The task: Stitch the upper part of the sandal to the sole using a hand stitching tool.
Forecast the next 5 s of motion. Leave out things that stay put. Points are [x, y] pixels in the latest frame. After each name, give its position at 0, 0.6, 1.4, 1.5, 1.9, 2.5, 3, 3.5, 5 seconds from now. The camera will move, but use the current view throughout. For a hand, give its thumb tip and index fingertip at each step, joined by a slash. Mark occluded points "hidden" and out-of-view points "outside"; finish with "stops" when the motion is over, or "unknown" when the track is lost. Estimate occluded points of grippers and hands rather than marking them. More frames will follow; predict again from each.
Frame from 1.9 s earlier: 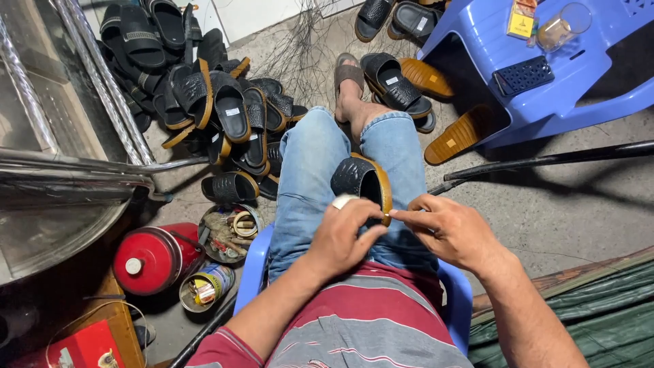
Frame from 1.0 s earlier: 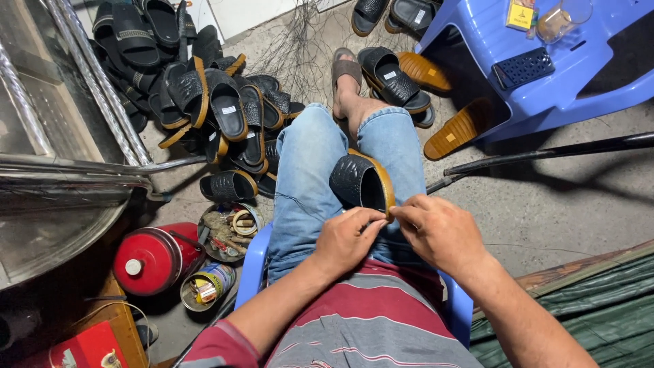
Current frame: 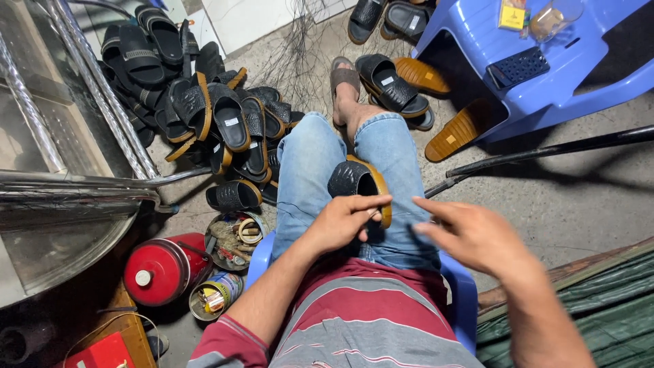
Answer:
black sandal with tan sole: [362, 187] [364, 189] [360, 191] [361, 189] [361, 185] [362, 188] [363, 166] [366, 167] [370, 165]
hand stitching awl: [434, 219] [418, 215] [581, 160] [428, 212] [422, 216] [416, 214] [407, 214] [451, 193] [410, 210]
black stitching thread: [403, 212] [395, 218] [370, 221] [370, 220] [392, 209] hidden hidden hidden [311, 204]
left hand: [371, 212]/[389, 197] [369, 232]/[375, 197] [349, 230]/[361, 224] [351, 230]/[362, 225] [341, 245]/[343, 255] [377, 230]/[370, 191] [378, 225]/[371, 188] [362, 206]/[366, 204] [387, 211]/[388, 207]
right hand: [424, 228]/[415, 201] [408, 217]/[402, 231] [507, 191]/[505, 174] [426, 215]/[419, 195] [402, 225]/[390, 206] [394, 215]/[394, 217] [388, 214]/[389, 217] [435, 190]/[426, 177] [414, 216]/[400, 207]

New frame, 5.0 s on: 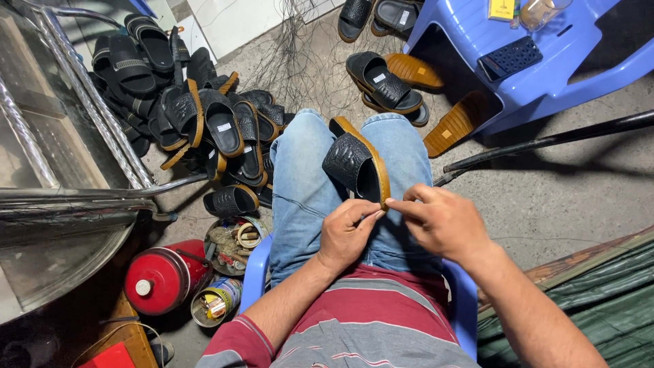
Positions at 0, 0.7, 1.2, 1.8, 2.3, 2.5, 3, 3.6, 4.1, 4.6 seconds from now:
hand stitching awl: [403, 210] [400, 210] [445, 210] [408, 216] [470, 200] [493, 195] [418, 208] [417, 195] [409, 208] [397, 206]
black stitching thread: [302, 208] [296, 195] [407, 203] [363, 209] [369, 209] [399, 207] [372, 205] [355, 201] [292, 197] [305, 201]
left hand: [379, 211]/[380, 208] [375, 215]/[378, 211] [375, 205]/[390, 187] [358, 228]/[359, 187] [352, 209]/[358, 203] [352, 218]/[361, 211] [364, 232]/[366, 206] [331, 186]/[337, 182] [372, 216]/[373, 202] [379, 211]/[380, 210]
right hand: [407, 216]/[392, 207] [396, 215]/[386, 206] [441, 227]/[417, 205] [389, 217]/[376, 211] [653, 162]/[653, 157] [486, 187]/[483, 165] [393, 207]/[386, 204] [410, 204]/[398, 194] [403, 210]/[391, 205] [403, 215]/[392, 210]

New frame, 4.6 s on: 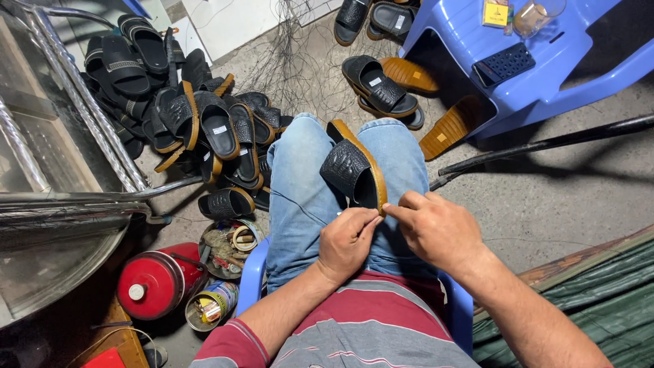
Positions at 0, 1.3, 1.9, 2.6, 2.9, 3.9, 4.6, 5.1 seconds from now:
hand stitching awl: [396, 214] [420, 220] [451, 208] [425, 200] [423, 203] [414, 217] [406, 213] [395, 213]
black stitching thread: [305, 209] [397, 216] [402, 217] [364, 208] [366, 213] [386, 215] [295, 211] [302, 215]
left hand: [378, 219]/[380, 217] [367, 211]/[385, 193] [372, 227]/[378, 197] [351, 206]/[349, 189] [346, 218]/[354, 215] [380, 229]/[381, 211] [374, 222]/[372, 211] [379, 217]/[378, 215]
right hand: [402, 222]/[391, 217] [420, 229]/[407, 204] [436, 205]/[432, 197] [396, 198]/[393, 190] [624, 193]/[625, 187] [393, 219]/[393, 220] [405, 220]/[390, 212] [397, 217]/[388, 213]

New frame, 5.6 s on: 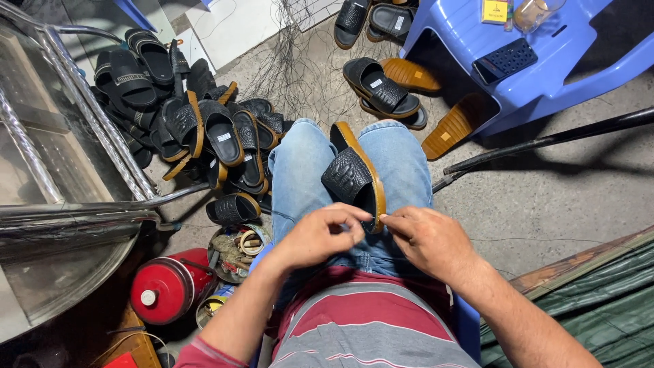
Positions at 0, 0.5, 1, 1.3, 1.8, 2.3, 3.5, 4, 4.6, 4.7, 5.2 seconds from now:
hand stitching awl: [393, 224] [395, 224] [429, 216] [422, 226] [578, 173] [408, 213] [403, 218] [400, 216] [397, 217] [397, 217] [412, 224]
black stitching thread: [286, 217] [289, 217] [392, 217] [368, 219] [358, 213] [378, 213] [339, 214] [301, 211] [287, 206] [287, 210] [394, 221]
left hand: [359, 234]/[359, 236] [371, 218]/[383, 199] [365, 229]/[367, 203] [360, 238]/[361, 208] [335, 214]/[346, 200] [351, 244]/[357, 251] [295, 211]/[302, 195] [377, 222]/[378, 219] [355, 236]/[355, 234] [357, 227]/[360, 225] [369, 218]/[385, 201]
right hand: [393, 232]/[384, 224] [412, 240]/[395, 224] [407, 215]/[405, 212] [402, 222]/[396, 232] [591, 142]/[597, 148] [388, 213]/[383, 211] [402, 224]/[387, 214] [405, 223]/[388, 217] [395, 224]/[386, 217] [396, 224]/[387, 218] [429, 230]/[406, 213]

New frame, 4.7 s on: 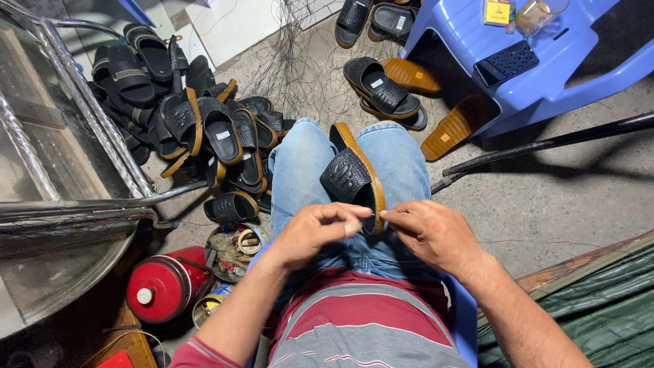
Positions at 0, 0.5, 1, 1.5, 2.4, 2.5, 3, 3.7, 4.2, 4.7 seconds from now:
hand stitching awl: [396, 221] [412, 228] [419, 226] [396, 234] [405, 225] [405, 224] [412, 231] [399, 224] [396, 222] [393, 228]
black stitching thread: [286, 213] [393, 225] [389, 225] [352, 230] [378, 223] [375, 222] [386, 232] [290, 220] [298, 224] [282, 226]
left hand: [357, 231]/[359, 229] [368, 222]/[384, 205] [367, 236]/[373, 208] [348, 244]/[347, 200] [338, 262]/[350, 269] [342, 262]/[353, 255] [376, 243]/[380, 214] [362, 234]/[366, 216] [377, 228]/[378, 226] [353, 243]/[352, 241]
right hand: [395, 228]/[386, 222] [428, 234]/[405, 217] [397, 228]/[397, 230] [377, 235]/[365, 228] [385, 222]/[380, 220] [386, 225]/[379, 222] [393, 233]/[390, 232] [404, 233]/[386, 221] [400, 230]/[386, 222] [393, 237]/[385, 230]

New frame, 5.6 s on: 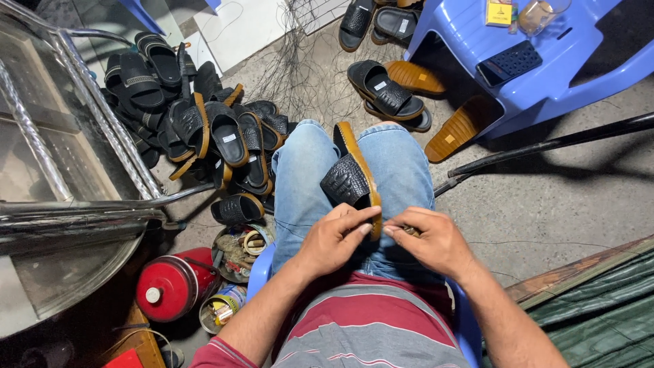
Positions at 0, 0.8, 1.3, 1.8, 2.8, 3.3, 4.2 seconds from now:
hand stitching awl: [410, 230] [477, 206] [405, 221] [414, 223] [398, 223] [393, 221] [392, 229]
black stitching thread: [383, 226] [400, 206] [377, 218] [375, 220] [297, 214] [299, 218] [291, 224]
left hand: [364, 227]/[378, 206] [347, 209]/[352, 213] [346, 251]/[359, 255] [355, 226]/[367, 215] [372, 230]/[371, 224] [375, 227]/[377, 224] [369, 229]/[378, 210]
right hand: [393, 230]/[387, 222] [486, 168]/[491, 180] [390, 221]/[384, 215] [391, 226]/[387, 225] [401, 230]/[385, 223] [394, 226]/[386, 218] [398, 242]/[384, 229]

